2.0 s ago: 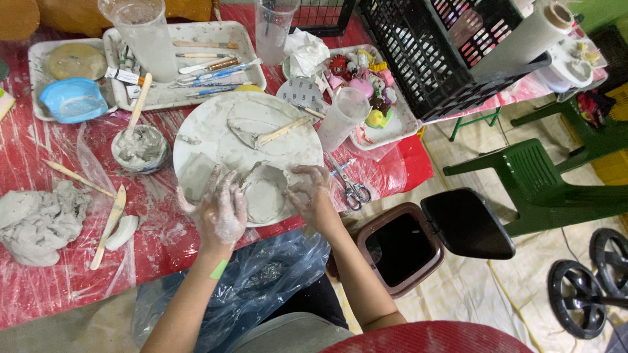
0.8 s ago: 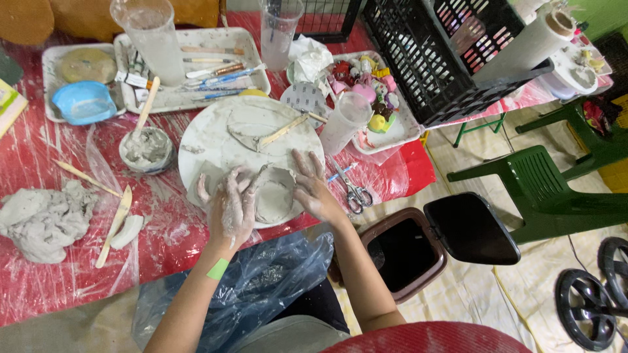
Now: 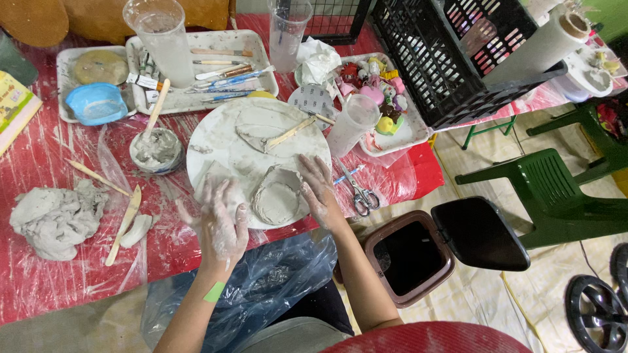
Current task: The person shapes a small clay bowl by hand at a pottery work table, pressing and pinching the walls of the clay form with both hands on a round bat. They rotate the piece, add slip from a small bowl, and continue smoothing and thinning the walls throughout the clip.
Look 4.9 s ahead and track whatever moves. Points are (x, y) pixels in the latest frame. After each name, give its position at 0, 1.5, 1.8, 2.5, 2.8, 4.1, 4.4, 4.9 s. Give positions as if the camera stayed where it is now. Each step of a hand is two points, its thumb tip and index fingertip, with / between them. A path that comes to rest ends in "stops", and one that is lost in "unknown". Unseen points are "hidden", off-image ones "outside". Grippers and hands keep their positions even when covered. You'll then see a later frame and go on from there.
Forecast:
small flat clay piece: (213, 179) (224, 186) (220, 200) (232, 180) (240, 181) (242, 185) stops
left hand: (243, 207)/(224, 183) (228, 196)/(214, 179) (216, 212)/(213, 187) (236, 185)/(226, 175) (243, 186)/(236, 166) (255, 191)/(243, 166) (257, 186)/(248, 172) (251, 182)/(247, 174)
right hand: (301, 187)/(295, 169) (299, 149)/(288, 140) (303, 156)/(295, 150) (301, 156)/(294, 152) (290, 166)/(282, 159) (270, 185)/(262, 171) (266, 182)/(265, 172) (270, 175)/(269, 171)

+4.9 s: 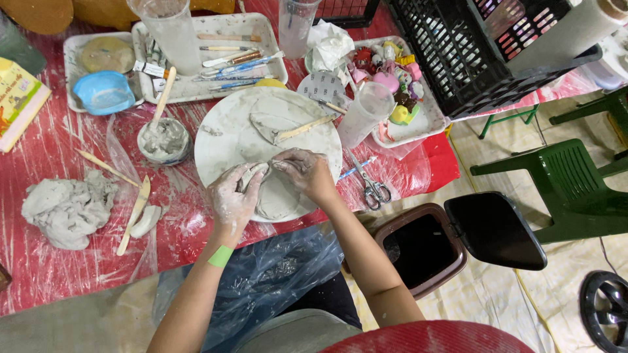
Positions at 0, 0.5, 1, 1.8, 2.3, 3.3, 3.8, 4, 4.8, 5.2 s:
left hand: (259, 172)/(256, 164) (252, 171)/(251, 164) (252, 197)/(220, 170) (249, 207)/(251, 197) (251, 204)/(228, 175) (284, 226)/(221, 192) (256, 216)/(237, 181) (258, 218)/(249, 193) (261, 216)/(253, 201) (252, 209)/(233, 184)
right hand: (279, 166)/(278, 161) (272, 172)/(269, 162) (273, 185)/(259, 152) (300, 178)/(296, 162) (299, 190)/(306, 155) (261, 178)/(246, 184) (267, 177)/(246, 165) (279, 171)/(248, 168) (288, 210)/(307, 139) (289, 221)/(295, 149)

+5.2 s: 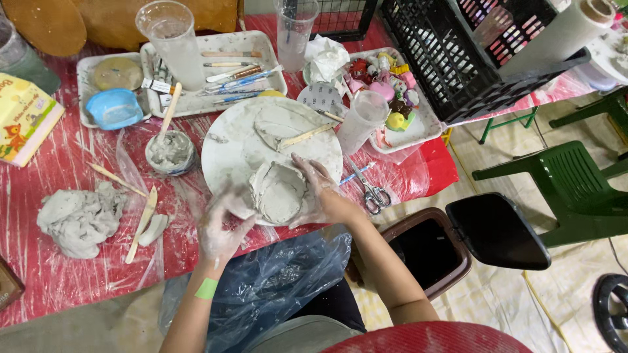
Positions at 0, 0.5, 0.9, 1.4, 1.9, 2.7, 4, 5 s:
left hand: (256, 217)/(237, 193) (256, 223)/(237, 199) (253, 183)/(245, 178) (252, 178)/(243, 159) (258, 177)/(258, 167) (262, 179)/(256, 173) (265, 186)/(255, 165) (270, 180)/(266, 170)
right hand: (293, 228)/(297, 157) (284, 236)/(295, 160) (285, 189)/(287, 165) (285, 179)/(282, 163) (280, 175)/(277, 166) (276, 179)/(274, 168) (267, 185)/(261, 165) (286, 175)/(281, 169)

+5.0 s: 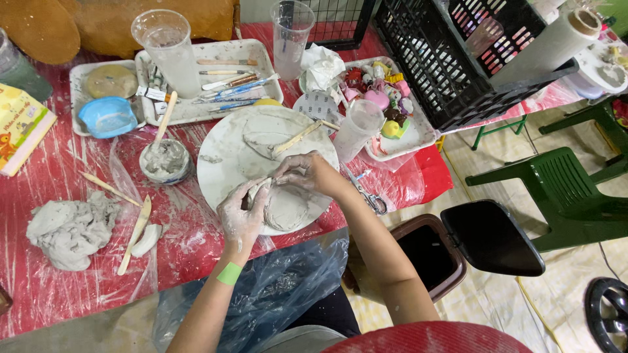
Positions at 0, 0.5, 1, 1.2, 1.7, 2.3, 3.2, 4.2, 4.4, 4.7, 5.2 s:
small gray clay bowl: (283, 204) (282, 204) (281, 205) (278, 204) (276, 204) (273, 198) (277, 196) (283, 201) (281, 200) (281, 202) (266, 204)
left hand: (266, 188)/(262, 178) (271, 187)/(267, 178) (264, 184)/(265, 169) (262, 205)/(240, 161) (263, 216)/(239, 180) (264, 216)/(243, 183) (268, 219)/(260, 182) (271, 250)/(253, 217) (273, 248)/(244, 216) (265, 242)/(238, 212) (243, 234)/(236, 223)
right hand: (282, 182)/(277, 176) (275, 188)/(275, 172) (273, 190)/(261, 170) (273, 192)/(257, 162) (264, 200)/(254, 171) (266, 221)/(268, 193) (273, 211)/(271, 188) (295, 210)/(279, 218) (287, 214)/(271, 208) (312, 210)/(300, 185) (285, 204)/(296, 181)

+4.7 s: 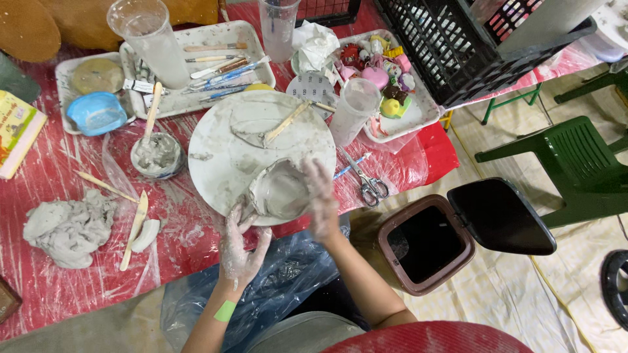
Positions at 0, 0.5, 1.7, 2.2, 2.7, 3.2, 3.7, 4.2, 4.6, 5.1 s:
small gray clay bowl: (281, 190) (266, 193) (269, 191) (269, 194) (266, 194) (271, 194) (268, 195) (268, 196) (271, 196) (278, 196)
left hand: (268, 232)/(239, 202) (246, 224)/(238, 214) (262, 191)/(226, 159) (249, 196)/(226, 180) (253, 200)/(237, 186) (249, 208)/(236, 197) (252, 189)/(240, 185) (256, 180)/(245, 168) (260, 184)/(251, 169) (261, 182)/(250, 170)
right hand: (313, 197)/(299, 172) (286, 192)/(296, 168) (269, 182)/(262, 158) (284, 177)/(278, 163) (284, 178)/(281, 148) (289, 184)/(293, 157) (275, 178)/(276, 157) (290, 192)/(292, 165) (276, 180)/(277, 167) (272, 177)/(266, 159)

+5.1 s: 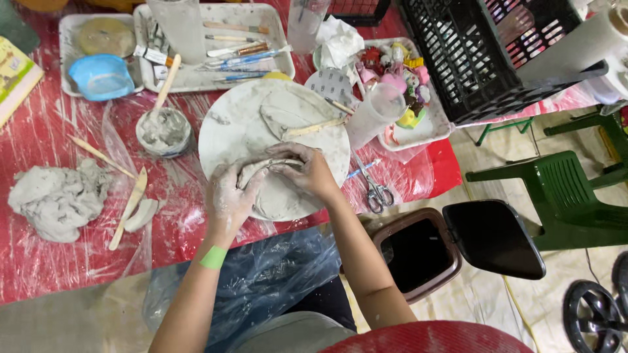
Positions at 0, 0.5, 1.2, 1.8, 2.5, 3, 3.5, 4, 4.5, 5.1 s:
small gray clay bowl: (278, 190) (278, 188) (277, 187) (282, 186) (278, 186) (262, 185) (266, 183) (253, 180) (259, 182) (269, 184)
metal scissors: (374, 188) (374, 188) (374, 188) (374, 188) (374, 188) (366, 188) (399, 194) (322, 184) (309, 176) (305, 162)
left hand: (263, 173)/(252, 159) (259, 171)/(252, 158) (254, 179)/(253, 158) (258, 165)/(271, 155) (261, 170)/(266, 151) (240, 193)/(222, 161) (231, 168)/(240, 144) (256, 169)/(247, 138) (259, 167)/(251, 139) (268, 168)/(253, 134)
right hand: (274, 169)/(270, 151) (270, 167)/(267, 158) (299, 175)/(301, 160) (287, 163)/(280, 155) (295, 172)/(292, 158) (369, 202)/(377, 182) (398, 210)/(405, 187) (334, 214)/(326, 177) (328, 201)/(318, 172) (328, 179)/(308, 156)

